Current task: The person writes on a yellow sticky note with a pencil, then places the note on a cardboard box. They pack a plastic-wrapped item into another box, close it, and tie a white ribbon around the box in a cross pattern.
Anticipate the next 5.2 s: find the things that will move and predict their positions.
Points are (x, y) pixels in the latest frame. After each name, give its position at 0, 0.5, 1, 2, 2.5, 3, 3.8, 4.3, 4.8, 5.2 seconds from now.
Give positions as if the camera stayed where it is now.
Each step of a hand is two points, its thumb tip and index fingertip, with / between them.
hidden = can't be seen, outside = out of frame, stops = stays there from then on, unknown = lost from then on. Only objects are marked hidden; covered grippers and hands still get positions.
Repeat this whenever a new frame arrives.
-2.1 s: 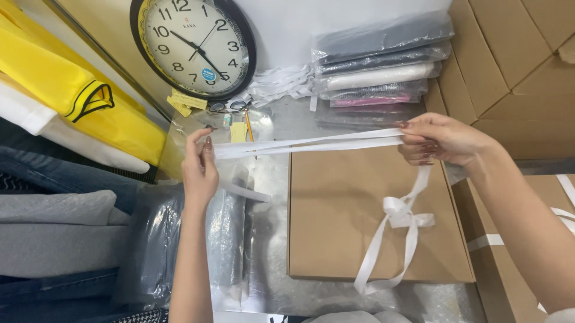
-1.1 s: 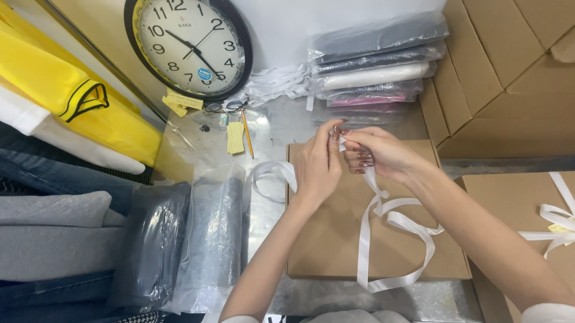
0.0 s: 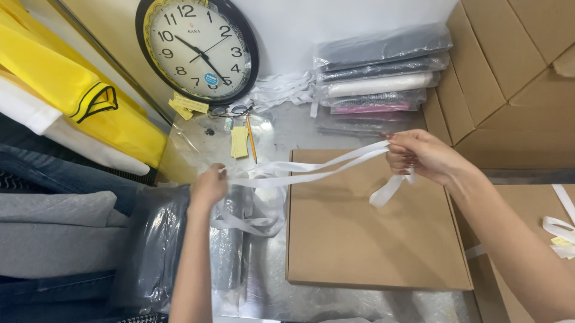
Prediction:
long white ribbon: (301, 172) (295, 190) (303, 148) (304, 183) (278, 194) (303, 194) (293, 179) (285, 189) (286, 205) (340, 167)
left hand: (225, 176)/(225, 170) (343, 140)/(351, 132) (269, 142)/(272, 126) (298, 132)/(291, 119) (364, 150)/(360, 148) (310, 154)/(313, 158) (228, 136)/(231, 140) (164, 159)/(177, 161) (198, 160)/(209, 162) (297, 195)/(298, 205)
right hand: (386, 138)/(411, 151) (348, 136)/(367, 153) (359, 139)/(383, 155) (363, 144)/(358, 154) (366, 154)/(374, 176) (369, 147)/(387, 162) (381, 155)/(369, 136) (319, 183)/(317, 164) (393, 159)/(388, 161) (469, 179)/(469, 181)

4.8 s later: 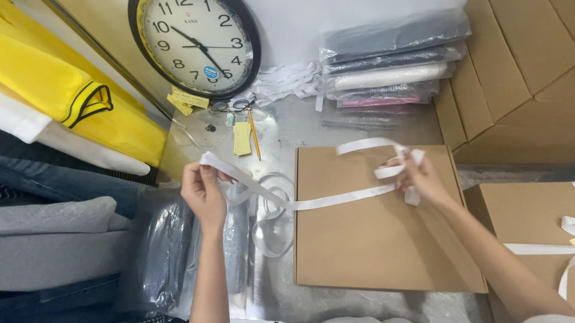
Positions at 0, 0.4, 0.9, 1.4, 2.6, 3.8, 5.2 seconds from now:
long white ribbon: (295, 205) (349, 163) (354, 158) (399, 169) (409, 159) (342, 198) (340, 204)
flat brown cardboard box: (384, 214) (380, 212) (373, 209) (369, 213) stops
left hand: (203, 162)/(214, 163) (305, 193)/(306, 203) (299, 203)/(301, 208) (348, 158)/(349, 165) (339, 156)/(348, 152) (282, 194)/(281, 188) (283, 172)/(283, 159)
right hand: (405, 155)/(399, 156) (484, 175)/(484, 177) (448, 175)/(448, 180) outside (509, 164)/(504, 137) (376, 211)/(374, 214) (375, 211)/(372, 213)

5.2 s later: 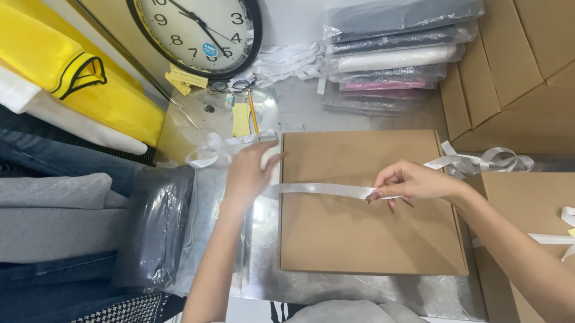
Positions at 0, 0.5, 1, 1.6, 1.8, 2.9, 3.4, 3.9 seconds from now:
long white ribbon: (337, 189) (351, 189) (355, 190) (361, 194) (358, 194) (351, 198) (353, 197) (357, 187)
flat brown cardboard box: (368, 198) (368, 198) (368, 198) (368, 198) (359, 199) (352, 201) (354, 201) (359, 193)
left hand: (279, 155)/(280, 141) (307, 187)/(303, 195) (282, 186)/(270, 198) (283, 186)/(269, 198) (275, 188)/(263, 198) (262, 189)/(265, 185) (262, 188)/(264, 197) (270, 185)/(275, 186)
right hand: (373, 197)/(370, 199) (387, 192)/(383, 195) (430, 193)/(431, 200) (447, 190)/(453, 205) (439, 190)/(443, 202) (437, 197)/(434, 202) (442, 198)/(438, 202) (437, 192)/(435, 198)

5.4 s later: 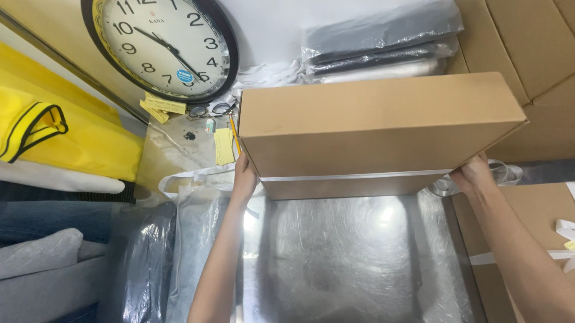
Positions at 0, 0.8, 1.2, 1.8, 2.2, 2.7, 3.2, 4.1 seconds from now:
long white ribbon: (352, 176) (239, 205) (236, 214) (230, 205) (227, 205) (231, 210) (242, 214) (250, 200)
flat brown cardboard box: (368, 139) (382, 245) (374, 251) (359, 231) (359, 237) stops
left hand: (255, 150)/(263, 143) (262, 240)/(270, 239) (250, 262)/(256, 268) (255, 245)/(256, 250) (255, 245)/(261, 246) (256, 253)/(256, 243) (266, 240)/(258, 268) (252, 214)/(254, 225)
right hand: (493, 225)/(493, 218) (495, 231)/(498, 227) (479, 247)/(479, 244) (454, 232)/(462, 239) (487, 216)/(491, 220) (473, 230)/(467, 223) (441, 227)/(454, 222) (464, 195)/(455, 208)

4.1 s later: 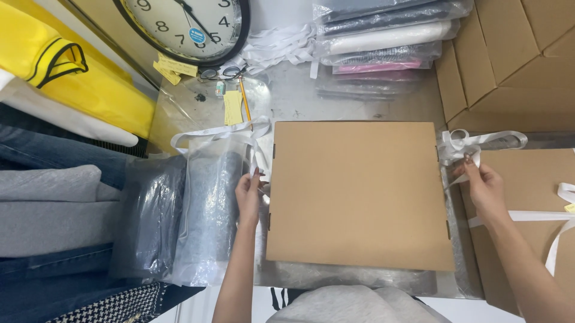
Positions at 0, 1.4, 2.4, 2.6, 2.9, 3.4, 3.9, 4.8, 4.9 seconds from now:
long white ribbon: (255, 157) (363, 160) (348, 162) (350, 163) (352, 164) (357, 165) (356, 165) (358, 170) (357, 171)
left hand: (257, 171)/(259, 182) (367, 162)/(365, 167) (367, 168)/(364, 169) (369, 170)/(366, 171) (370, 169)/(367, 175) (364, 165)/(365, 184) (361, 169)/(360, 186) (364, 180)/(361, 180) (366, 181)/(364, 180)
right hand: (467, 159)/(457, 172) (266, 143)/(267, 145) (369, 150)/(344, 143) (370, 174)/(347, 167) (374, 188)/(365, 184) (421, 123)/(409, 135) (540, 76)/(521, 79) (399, 138)/(385, 140) (377, 143)/(366, 160)

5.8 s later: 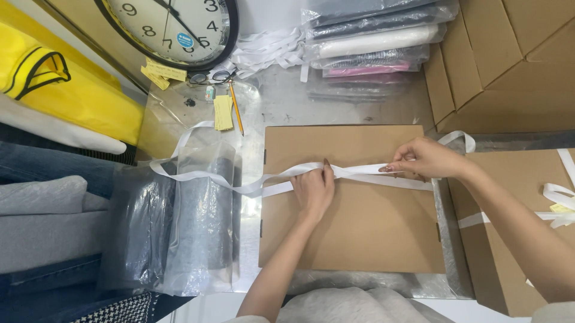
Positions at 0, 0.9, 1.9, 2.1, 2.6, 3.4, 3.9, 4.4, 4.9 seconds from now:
long white ribbon: (340, 172) (349, 178) (342, 167) (343, 159) (352, 175) (362, 173) (363, 177) (354, 175) (354, 177)
flat brown cardboard box: (349, 194) (350, 192) (344, 179) (342, 171) (358, 184) (364, 182) (362, 183) stops
left hand: (328, 166)/(328, 183) (320, 134)/(317, 139) (305, 132)/(301, 136) (293, 140)/(293, 147) (295, 172)/(298, 180) (302, 165)/(301, 180) (303, 168)/(306, 168) (295, 159)/(300, 156) (280, 160)/(282, 159)
right hand: (388, 170)/(397, 174) (375, 219)/(385, 233) (380, 196)/(378, 212) (387, 176)/(385, 193) (405, 177)/(404, 193) (415, 183)/(433, 203) (418, 192)/(424, 208) (434, 198)/(426, 197) (433, 184)/(436, 194)

